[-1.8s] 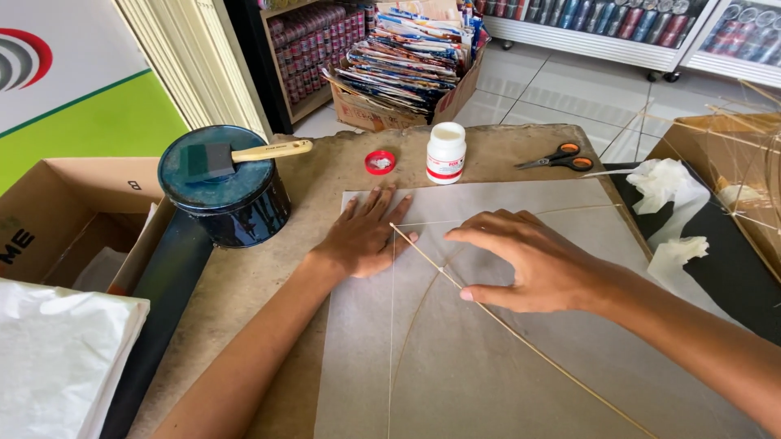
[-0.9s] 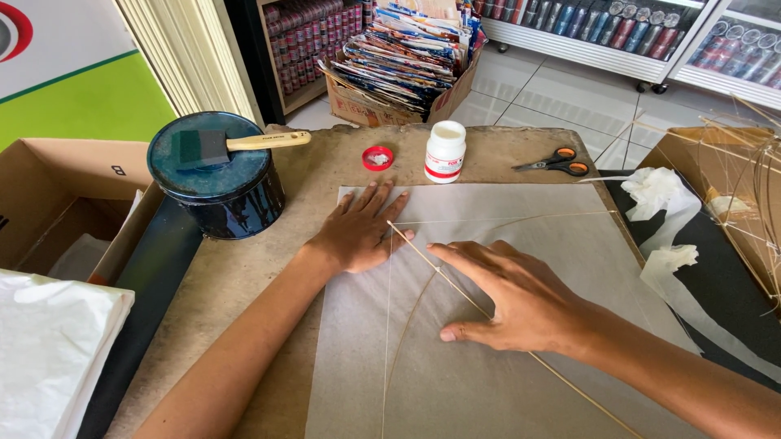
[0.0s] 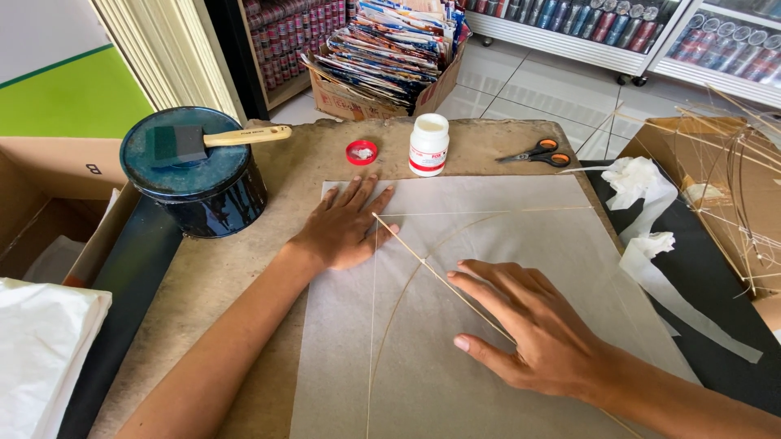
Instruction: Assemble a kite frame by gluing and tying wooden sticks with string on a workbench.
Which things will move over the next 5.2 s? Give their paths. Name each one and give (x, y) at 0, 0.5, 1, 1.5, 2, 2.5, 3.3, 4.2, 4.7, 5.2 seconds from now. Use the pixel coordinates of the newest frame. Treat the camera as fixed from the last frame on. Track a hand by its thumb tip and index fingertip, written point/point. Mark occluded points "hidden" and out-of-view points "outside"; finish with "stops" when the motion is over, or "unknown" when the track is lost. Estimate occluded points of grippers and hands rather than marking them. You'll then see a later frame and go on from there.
left hand: (397, 226)/(393, 187) (401, 229)/(388, 189) (376, 244)/(381, 206) (392, 262)/(386, 195) (389, 262)/(384, 194) (389, 221)/(386, 190) (384, 217)/(382, 185) (381, 216)/(383, 189) (382, 217)/(378, 187) (384, 216)/(378, 184)
right hand: (460, 338)/(450, 280) (459, 332)/(449, 277) (462, 331)/(450, 277) (451, 349)/(450, 277) (453, 354)/(453, 279) (452, 342)/(446, 274) (438, 326)/(426, 265) (457, 287)/(421, 246) (457, 278)/(424, 243) (464, 273)/(429, 241)

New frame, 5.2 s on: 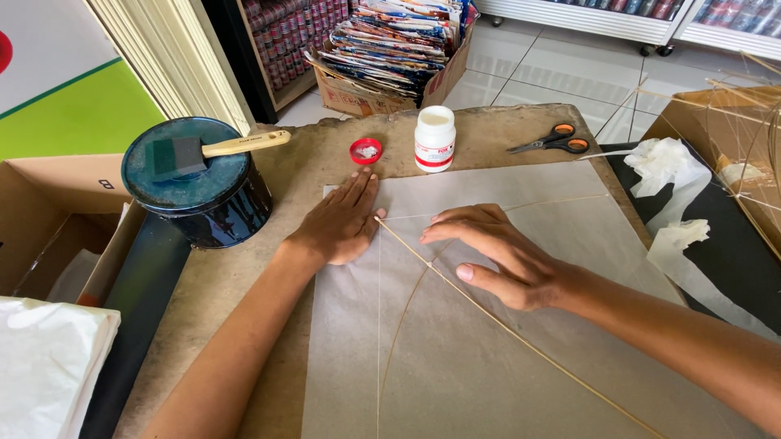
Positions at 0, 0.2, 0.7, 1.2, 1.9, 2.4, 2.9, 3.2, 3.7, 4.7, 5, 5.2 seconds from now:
left hand: (382, 213)/(376, 180) (382, 214)/(376, 181) (382, 214)/(374, 181) (382, 213)/(375, 181) (383, 213)/(374, 181) (380, 211)/(375, 181) (388, 216)/(373, 180) (391, 222)/(373, 179) (390, 222)/(373, 180) (387, 221)/(374, 179) (390, 222)/(401, 199) (401, 235)/(407, 235)
right hand: (461, 271)/(425, 239) (466, 273)/(430, 242) (469, 284)/(431, 251) (461, 288)/(421, 258) (459, 290)/(419, 262) (458, 291)/(419, 262) (456, 291)/(415, 261) (456, 293)/(413, 259) (457, 289)/(411, 263) (453, 285)/(407, 263) (448, 288)/(404, 263) (446, 289)/(404, 265)

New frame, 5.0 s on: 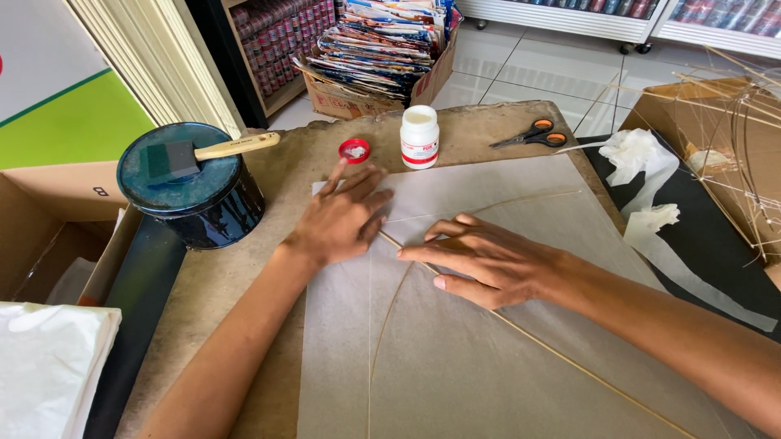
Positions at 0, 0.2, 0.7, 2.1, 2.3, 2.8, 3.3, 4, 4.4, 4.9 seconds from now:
left hand: (382, 219)/(392, 196) (393, 231)/(400, 230) (404, 257)/(408, 252) (402, 260)/(418, 258) (403, 261)/(419, 257) (403, 258)/(416, 261) (410, 261)/(410, 265) (452, 295)/(464, 302) (452, 296)/(457, 301) (448, 293)/(455, 298)
right hand: (440, 280)/(397, 257) (438, 280)/(397, 259) (448, 285)/(419, 269) (478, 303)/(433, 274) (485, 308)/(441, 281) (505, 309)/(451, 279) (512, 318)/(474, 287) (515, 322)/(471, 284) (544, 341)/(497, 305) (569, 348)/(517, 304)

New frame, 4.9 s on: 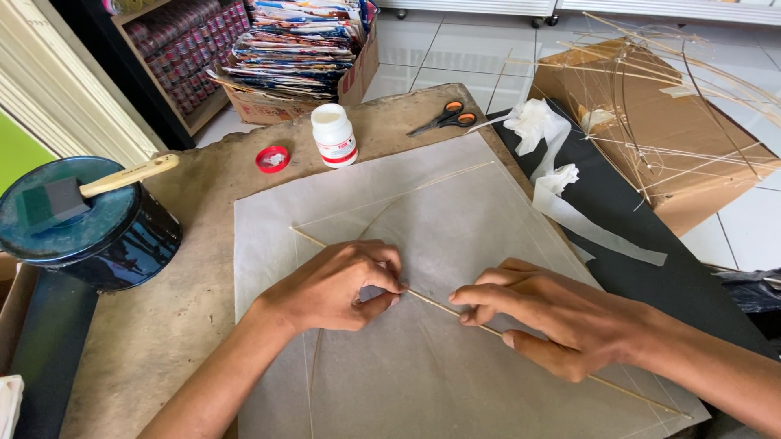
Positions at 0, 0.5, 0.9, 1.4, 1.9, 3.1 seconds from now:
bamboo and string kite frame: (441, 307) (437, 306) (438, 308) (433, 308) (432, 317) (392, 332)
left hand: (392, 299)/(399, 303) (406, 314)/(422, 311) (400, 315)/(425, 309) (413, 289)/(424, 275) (409, 224)/(426, 208) (426, 205)/(440, 203)
right hand: (509, 334)/(453, 301) (501, 335)/(449, 297) (512, 334)/(455, 297) (487, 343)/(447, 306) (474, 346)/(464, 343) (489, 201)/(464, 176)

